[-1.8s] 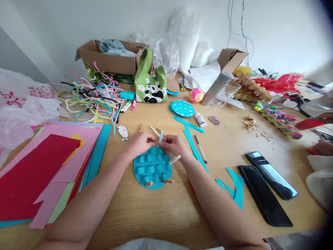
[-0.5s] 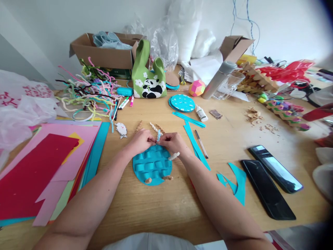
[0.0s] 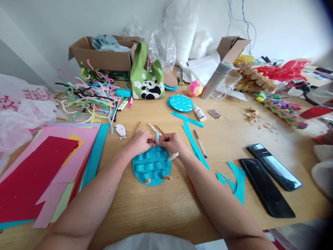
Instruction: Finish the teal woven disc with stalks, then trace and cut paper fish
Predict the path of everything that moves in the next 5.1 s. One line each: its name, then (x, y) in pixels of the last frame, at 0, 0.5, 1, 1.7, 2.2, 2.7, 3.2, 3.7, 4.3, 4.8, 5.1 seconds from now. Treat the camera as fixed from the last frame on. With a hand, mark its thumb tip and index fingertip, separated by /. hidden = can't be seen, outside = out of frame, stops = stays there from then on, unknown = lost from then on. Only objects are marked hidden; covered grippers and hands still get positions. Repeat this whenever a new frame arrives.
right hand: (157, 143)/(160, 145) (158, 144)/(161, 146) (158, 144)/(163, 146) (158, 145)/(164, 146) (158, 145)/(165, 146) (158, 145)/(163, 146) (158, 146)/(163, 147) (158, 146)/(163, 147) (158, 145)/(162, 146) (159, 146)/(159, 144) (165, 136)/(161, 134)

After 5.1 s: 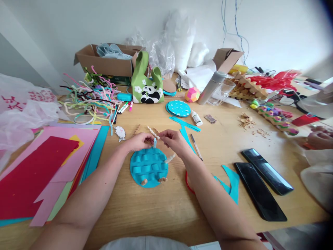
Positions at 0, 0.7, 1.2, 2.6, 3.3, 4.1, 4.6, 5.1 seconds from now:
brown twisted stalk: (156, 131) (158, 132) (168, 124) (152, 135) (147, 144) (160, 137) (147, 129) (149, 149)
left hand: (152, 147)/(156, 143) (140, 123)/(140, 118) (145, 123)/(145, 118) (155, 143)/(156, 135) (153, 134)/(153, 137) (155, 153)/(157, 151) (152, 145)/(148, 143) (152, 158)/(149, 157)
right hand: (162, 138)/(158, 136) (163, 137)/(164, 138) (170, 130)/(172, 132) (152, 148)/(153, 151) (151, 151)/(150, 155) (153, 146)/(156, 152) (175, 133)/(174, 134) (200, 137)/(196, 139)

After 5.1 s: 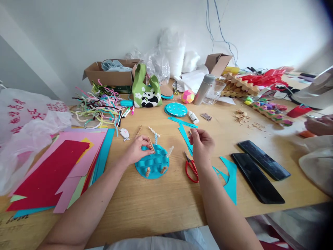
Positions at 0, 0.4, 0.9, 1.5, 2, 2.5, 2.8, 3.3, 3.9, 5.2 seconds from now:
brown twisted stalk: (151, 144) (152, 148) (154, 151) (153, 152) (153, 152) (154, 152) (153, 151) (152, 153) (151, 153) (155, 152)
left hand: (154, 152)/(151, 152) (153, 157)/(151, 157) stops
right hand: (193, 129)/(190, 132) (189, 131)/(186, 134) (188, 131)/(186, 135) (187, 131)/(185, 134) (190, 130)/(188, 134) (156, 149)/(155, 147) (153, 153)/(154, 152) (154, 151)/(154, 153) (152, 150)/(154, 152) (153, 142)/(156, 144)

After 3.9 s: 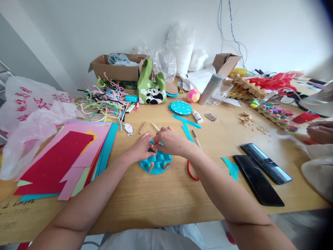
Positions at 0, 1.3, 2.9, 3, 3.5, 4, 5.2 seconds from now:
cream twisted stalk: (156, 127) (156, 127) (156, 127) (156, 127) (156, 127) (156, 127) (155, 114)
right hand: (156, 146)/(158, 148) (158, 138)/(160, 141) (155, 140)/(160, 145) (157, 137)/(163, 143) (166, 132)/(168, 137) (164, 126)/(163, 126) (154, 122)/(156, 124)

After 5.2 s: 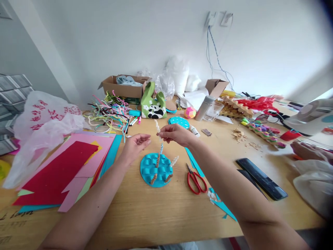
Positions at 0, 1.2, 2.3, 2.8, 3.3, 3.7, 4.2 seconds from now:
cream twisted stalk: (158, 128) (154, 137) (152, 142) (141, 152) (143, 159) stops
left hand: (152, 141)/(150, 137) (155, 147)/(155, 143) (153, 151)/(152, 150) (144, 161)/(143, 161) (145, 166)/(143, 166) stops
right hand: (158, 135)/(159, 137) (153, 132)/(154, 131) (150, 133)/(153, 134) (186, 135)/(185, 136) (198, 143)/(196, 144) stops

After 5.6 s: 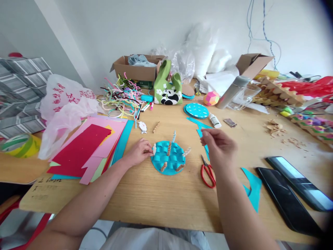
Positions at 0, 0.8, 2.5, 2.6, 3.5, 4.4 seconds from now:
right hand: (203, 132)/(201, 132) (153, 148)/(154, 147) (151, 146)/(152, 146) (150, 145)/(152, 146) (193, 130)/(191, 133) (153, 148)/(155, 149)

